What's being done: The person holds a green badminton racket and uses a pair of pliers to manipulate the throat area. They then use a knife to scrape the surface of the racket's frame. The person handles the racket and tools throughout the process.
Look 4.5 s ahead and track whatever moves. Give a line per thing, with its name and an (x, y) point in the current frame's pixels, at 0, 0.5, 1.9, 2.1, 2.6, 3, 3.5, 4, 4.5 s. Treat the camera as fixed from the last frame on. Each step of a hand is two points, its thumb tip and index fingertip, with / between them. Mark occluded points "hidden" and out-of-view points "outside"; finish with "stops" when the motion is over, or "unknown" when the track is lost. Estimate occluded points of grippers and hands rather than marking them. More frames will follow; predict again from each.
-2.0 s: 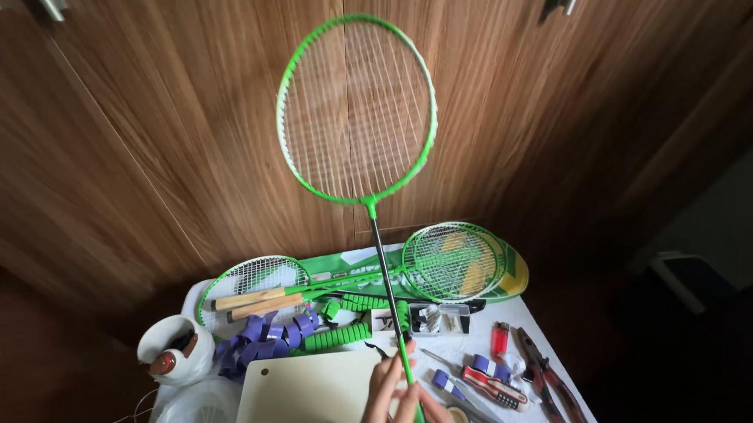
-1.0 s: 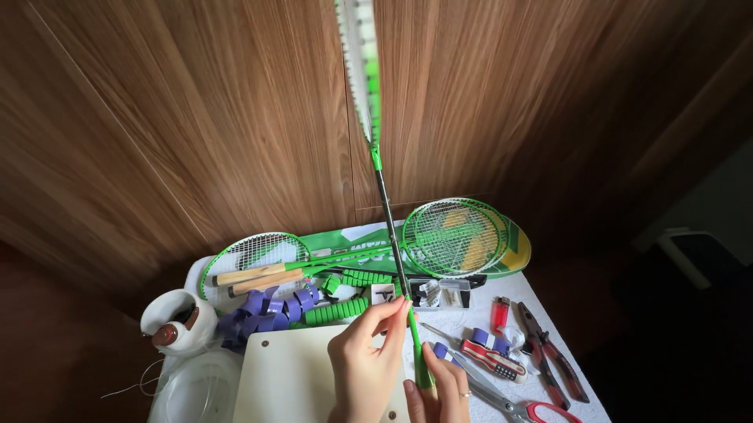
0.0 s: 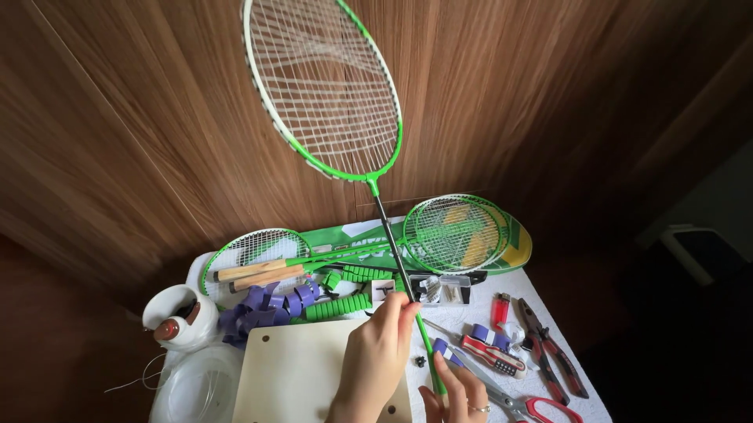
green and white badminton racket with black shaft: (378, 202) (382, 212) (410, 204) (379, 202) (425, 213) (430, 215) (407, 214) (417, 215) (429, 217)
left hand: (418, 311)/(406, 307) (421, 325)/(412, 320) (435, 366)/(454, 366) (418, 361)/(430, 357) (417, 372)/(427, 371) (419, 374)/(428, 360) (403, 360)/(422, 349) (392, 355)/(422, 357) (397, 359)/(428, 367)
right hand: (422, 389)/(440, 360) (427, 398)/(445, 369) (451, 412)/(428, 389) (446, 378)/(431, 371) (423, 341)/(408, 336) (420, 338)/(418, 339) (423, 331)/(418, 327) (422, 332)/(421, 320) (426, 342)/(413, 315)

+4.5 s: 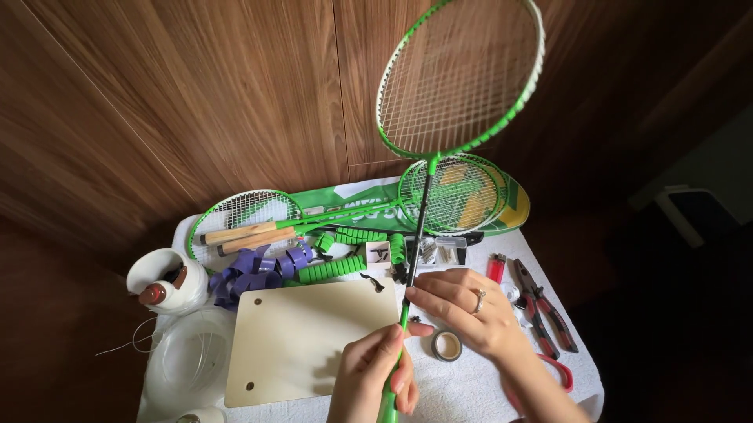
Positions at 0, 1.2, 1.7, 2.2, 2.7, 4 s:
green and white badminton racket with black shaft: (429, 179) (427, 189) (427, 179) (389, 155) (394, 162) (381, 171)
left hand: (395, 327)/(426, 333) (393, 325)/(423, 340) (385, 322)/(419, 337) (390, 316)/(422, 328) (400, 304)/(394, 277) (407, 314)/(398, 301)
right hand: (426, 310)/(413, 284) (430, 303)/(410, 289) (420, 303)/(402, 286) (440, 302)/(430, 280) (418, 374)/(432, 337) (408, 387)/(429, 346)

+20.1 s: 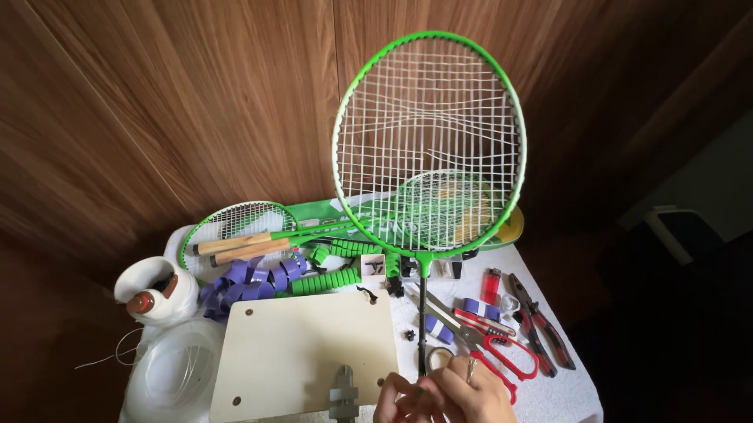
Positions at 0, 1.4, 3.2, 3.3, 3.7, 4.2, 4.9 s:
green and white badminton racket with black shaft: (424, 276) (409, 205) (387, 203) (382, 203) (398, 219) (391, 225) (391, 232)
scrap of black tape: hidden hidden (370, 291) (362, 298) (397, 307) (386, 293) hidden
left hand: (430, 387)/(418, 386) (425, 322)/(402, 288) (397, 355)/(411, 350) (386, 349)/(396, 358) (390, 362)/(397, 374) (385, 353)/(389, 369) (378, 394)/(384, 393)
right hand: (424, 381)/(435, 378) (411, 421)/(441, 385) unknown

